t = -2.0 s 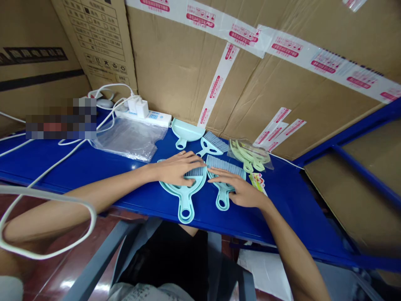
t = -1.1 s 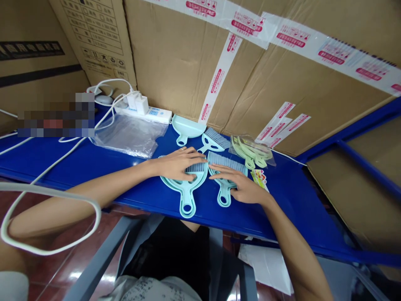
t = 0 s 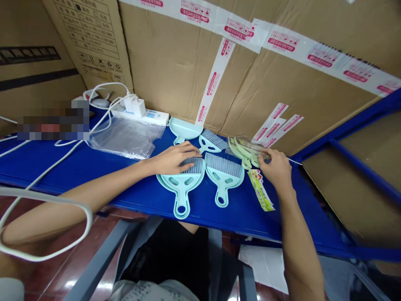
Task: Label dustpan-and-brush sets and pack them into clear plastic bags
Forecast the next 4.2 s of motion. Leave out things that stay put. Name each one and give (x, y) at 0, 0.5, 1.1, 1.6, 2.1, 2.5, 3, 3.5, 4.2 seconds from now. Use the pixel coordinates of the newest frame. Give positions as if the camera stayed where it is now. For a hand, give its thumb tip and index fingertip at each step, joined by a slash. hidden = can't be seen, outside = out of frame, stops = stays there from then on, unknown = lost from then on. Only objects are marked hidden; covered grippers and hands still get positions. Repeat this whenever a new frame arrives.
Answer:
yellow paper label: (261, 190) (261, 190) (264, 183) (256, 191) (225, 164) (222, 165) (222, 164) (224, 167) (224, 167)
left hand: (194, 164)/(203, 158) (194, 163)/(202, 158) (192, 161)/(202, 157) (195, 156)/(200, 156) (196, 159)/(202, 157) stops
right hand: (260, 155)/(259, 151) (257, 172)/(265, 172) (263, 170)/(259, 172) (261, 172)/(262, 170) (232, 166)/(228, 163) (234, 164)/(232, 157) (228, 168)/(222, 164) (241, 158)/(238, 156) (250, 180)/(260, 178)

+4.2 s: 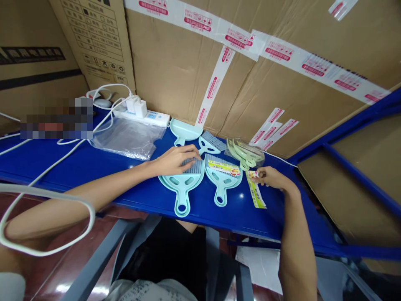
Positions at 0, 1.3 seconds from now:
right hand: (248, 181)/(257, 180) (246, 161)/(248, 163)

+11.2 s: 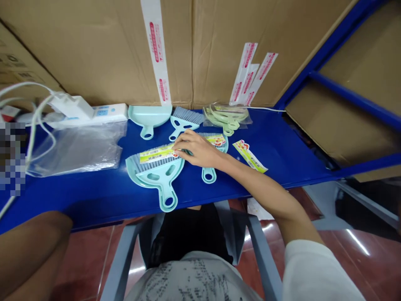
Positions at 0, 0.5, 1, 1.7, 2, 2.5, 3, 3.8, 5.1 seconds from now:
light blue dustpan-and-brush set: (157, 170) (157, 170) (157, 170) (157, 170) (151, 178) (149, 182) (145, 183) (135, 174) (155, 148)
yellow paper label: (159, 153) (157, 153) (158, 155) (159, 158) (158, 160) (160, 160) (157, 160) (163, 144) (180, 131)
right hand: (175, 152)/(173, 154) (174, 175)/(163, 146) (179, 179)/(168, 161) (181, 177)/(167, 159) (181, 185)/(168, 159) (182, 185)/(171, 162) (181, 185)/(165, 158) (171, 165)/(166, 129) (181, 134)/(183, 123)

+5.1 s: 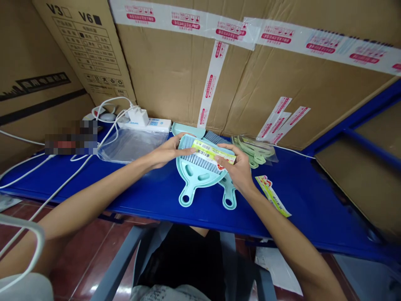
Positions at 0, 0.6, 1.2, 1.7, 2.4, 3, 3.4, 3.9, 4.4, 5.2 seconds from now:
light blue dustpan-and-brush set: (199, 165) (196, 163) (195, 169) (198, 170) (204, 158) (207, 157) (206, 157) (207, 157) (215, 149) (216, 150)
yellow paper label: (213, 154) (208, 159) (208, 165) (216, 170) (221, 161) (223, 160) (222, 160) (222, 160) (229, 154) (230, 155)
left hand: (197, 151)/(196, 140) (197, 148)/(194, 141) (197, 153)/(197, 144) (195, 145)/(197, 143) (181, 151)/(180, 145) (182, 151)/(180, 146) (182, 151)/(180, 146) (183, 151)/(180, 146) (182, 152)/(182, 149) (179, 151)/(181, 152)
right hand: (214, 157)/(216, 148) (209, 167)/(214, 146) (210, 165)/(210, 153) (207, 165)/(207, 158) (215, 154)/(217, 151) (216, 152)/(219, 150) (216, 152)/(218, 150) (217, 152)/(219, 149) (226, 146)/(228, 144) (225, 147)/(229, 144)

